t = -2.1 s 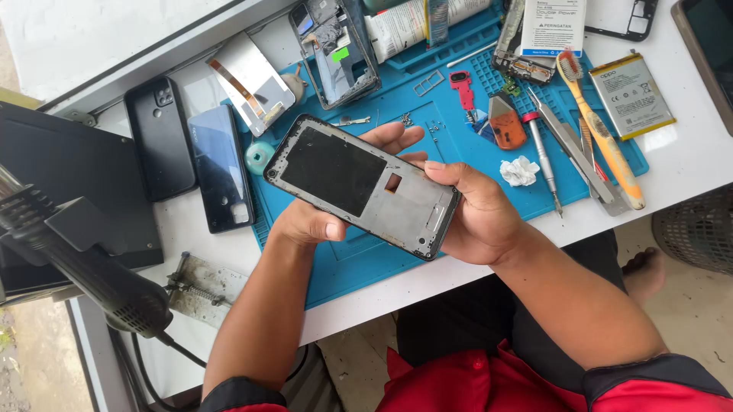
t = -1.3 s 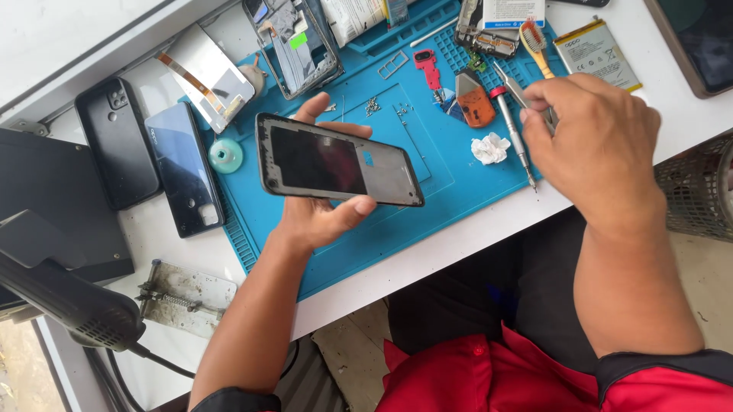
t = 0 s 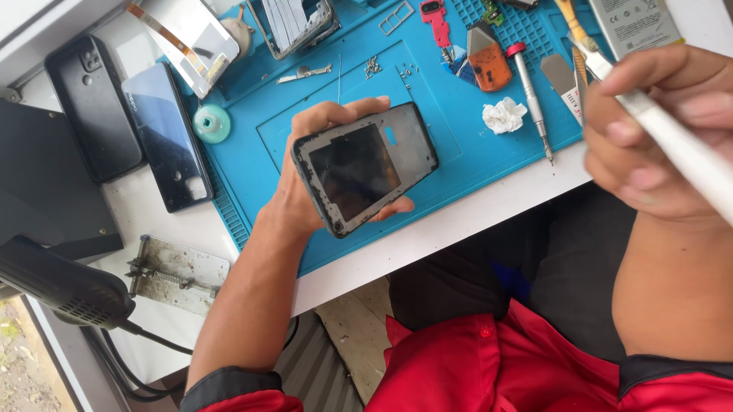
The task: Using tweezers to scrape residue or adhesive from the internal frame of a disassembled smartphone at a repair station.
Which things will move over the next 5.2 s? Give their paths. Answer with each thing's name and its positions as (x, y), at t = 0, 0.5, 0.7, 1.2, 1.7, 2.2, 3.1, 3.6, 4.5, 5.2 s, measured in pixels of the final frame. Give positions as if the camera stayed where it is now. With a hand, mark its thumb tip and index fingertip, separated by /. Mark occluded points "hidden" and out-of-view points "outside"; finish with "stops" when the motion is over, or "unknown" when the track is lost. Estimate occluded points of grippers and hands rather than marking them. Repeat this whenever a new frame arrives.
smartphone internal frame: (366, 167) (369, 171) (367, 167) (368, 169) (360, 175) (353, 192) (353, 182) (353, 187) stops
long metal tweezers: (676, 137) (593, 132) (590, 174) (552, 207) (527, 193) (473, 203) (490, 204) (484, 214) (474, 214) (471, 213)
left hand: (404, 222)/(349, 119) (408, 217)/(358, 122) (401, 220)/(355, 115) (420, 200)/(351, 99) (400, 207)/(352, 128) (397, 221)/(350, 142) (408, 209)/(352, 109) (406, 214)/(356, 133) (411, 217)/(355, 137) (411, 218)/(356, 139)
right hand: (675, 118)/(613, 86) (558, 142)/(521, 132) (515, 170)/(490, 146) (465, 183)/(459, 150) (476, 181)/(463, 160) (470, 187)/(470, 165) (459, 196)/(470, 188) (463, 203)/(469, 201) (455, 201)/(461, 202) (456, 199)/(462, 202)

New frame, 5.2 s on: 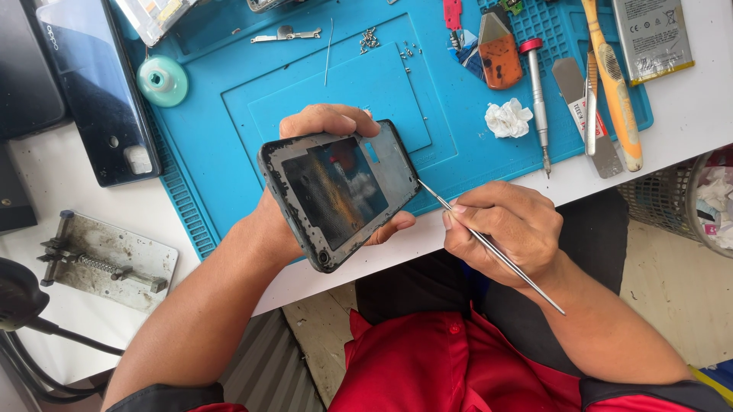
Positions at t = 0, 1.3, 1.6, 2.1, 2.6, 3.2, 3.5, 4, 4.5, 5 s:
smartphone internal frame: (340, 191) (341, 193) (352, 206) (352, 202) (349, 195) (381, 233) (377, 226) (376, 228) (378, 232) (374, 222)
long metal tweezers: (493, 247) (512, 247) (511, 246) (493, 257) (496, 258) (489, 270) (482, 276) (509, 265) (500, 263) (477, 269)
left hand: (402, 228)/(349, 130) (402, 227)/(352, 131) (410, 241)/(372, 153) (406, 238)/(374, 140) (402, 233)/(359, 130) (424, 241)/(402, 189) (423, 243)/(398, 181) (423, 243)/(396, 178) (425, 244)/(402, 184) (427, 241)/(394, 167)
right hand: (449, 207)/(456, 212) (456, 211)/(472, 213) (453, 210)/(467, 214) (446, 218)/(452, 217) (444, 218)/(452, 218) (441, 222)/(449, 227) (437, 225)/(449, 231) (451, 220)/(459, 227) (445, 219)/(453, 223) (435, 219)/(448, 225)

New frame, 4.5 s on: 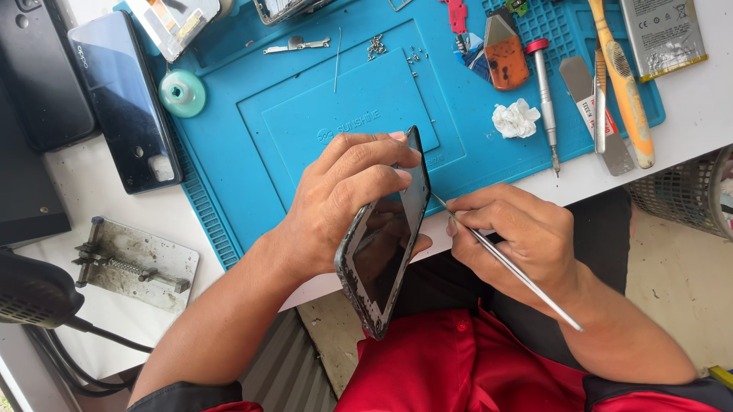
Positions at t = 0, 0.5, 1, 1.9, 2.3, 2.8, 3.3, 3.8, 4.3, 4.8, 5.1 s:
smartphone internal frame: (385, 232) (381, 223) (383, 226) (360, 201) (368, 215) (357, 201) (347, 189) stops
long metal tweezers: (506, 261) (484, 268) (484, 269) (506, 266) (509, 256) (491, 262) (475, 243) (475, 247) (468, 232) (457, 210) (478, 261)
left hand: (430, 243)/(407, 186) (433, 240)/(399, 170) (435, 237)/(399, 170) (414, 229)/(370, 135) (429, 236)/(385, 157) (415, 224)/(368, 138) (407, 224)/(358, 131) (393, 219)/(353, 128) (393, 219)/(353, 128) stops
right hand: (451, 219)/(459, 223) (442, 219)/(455, 225) (441, 222)/(452, 224) (453, 221)/(466, 226) (450, 217)/(462, 219) (442, 218)/(453, 220) (433, 204)/(443, 206) (432, 201)/(441, 212) (426, 184)/(435, 192) (423, 165)/(427, 172) (435, 213)/(442, 219)

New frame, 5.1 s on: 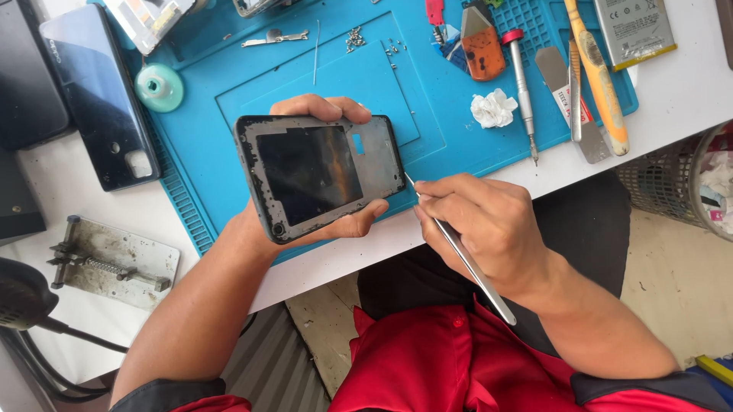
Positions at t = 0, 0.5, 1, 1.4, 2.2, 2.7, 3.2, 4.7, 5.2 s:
smartphone internal frame: (321, 175) (320, 177) (320, 177) (321, 179) (322, 178) (323, 178) (323, 180) (335, 193) (336, 195)
long metal tweezers: (459, 248) (460, 253) (451, 228) (453, 230) (440, 194) (443, 195) (450, 217) (481, 209) (470, 205)
left hand: (377, 210)/(334, 116) (379, 214)/(330, 115) (380, 214)/(331, 114) (382, 218)/(337, 117) (381, 218)/(335, 120) (380, 217)/(334, 121) (378, 220)/(334, 124) (392, 232)/(351, 132) (394, 232)/(351, 133)
right hand: (417, 203)/(423, 207) (418, 205)/(424, 212) (412, 189)/(420, 191) (410, 187)/(421, 193) (397, 150)/(408, 160) (402, 154)/(410, 162) (405, 174)/(415, 183) (423, 173)/(433, 170) (413, 174)/(424, 170)

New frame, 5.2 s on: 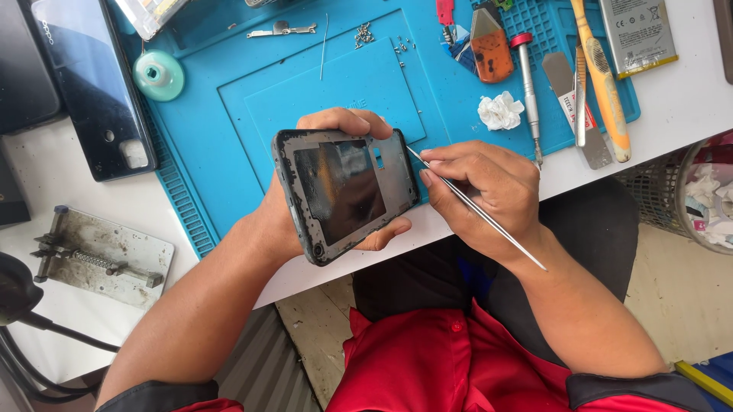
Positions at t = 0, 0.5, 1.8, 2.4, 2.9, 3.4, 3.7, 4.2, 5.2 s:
smartphone internal frame: (345, 192) (344, 190) (326, 147) (341, 154) (336, 144) (334, 154) (339, 160) (333, 151) (326, 134)
long metal tweezers: (476, 207) (465, 217) (459, 221) (483, 258) (464, 269) (481, 255) (484, 260) (469, 264) (459, 248)
left hand: (401, 231)/(363, 129) (396, 231)/(361, 130) (378, 207)/(344, 110) (380, 225)/(379, 116) (376, 206)/(374, 109) (361, 200)/(278, 38) (372, 220)/(287, 51) (360, 192)/(290, 45) (307, 136)/(250, 35)
right hand: (420, 173)/(431, 170) (417, 171)/(428, 182) (410, 174)/(423, 185) (423, 211)/(433, 222) (413, 210)/(422, 224) (420, 215)/(428, 216) (422, 217)/(430, 220) (415, 209)/(427, 221) (413, 207)/(424, 212)

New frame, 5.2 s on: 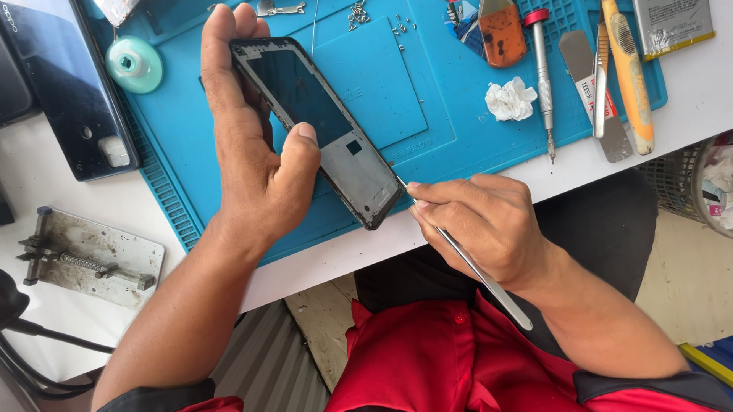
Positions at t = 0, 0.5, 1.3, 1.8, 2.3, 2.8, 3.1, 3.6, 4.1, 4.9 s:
smartphone internal frame: (317, 130) (315, 134) (312, 134) (310, 137) (310, 136) (310, 138) (324, 147) stops
long metal tweezers: (464, 253) (475, 262) (471, 260) (455, 257) (453, 238) (450, 238) (456, 255) (464, 260) stops
left hand: (296, 132)/(225, 19) (294, 134)/(217, 21) (297, 135)/(206, 27) (293, 138)/(209, 30) (293, 136)/(211, 27) (295, 139)/(215, 35) (309, 145)/(241, 41) (319, 143)/(251, 48) (321, 137)/(257, 49) (319, 140)/(257, 50)
right hand: (414, 208)/(426, 214) (417, 214)/(431, 221) (412, 208)/(428, 218) (409, 206)/(420, 217) (397, 187)/(411, 198) (399, 185)/(406, 195) (410, 198)/(414, 208) (412, 204)/(419, 212) stops

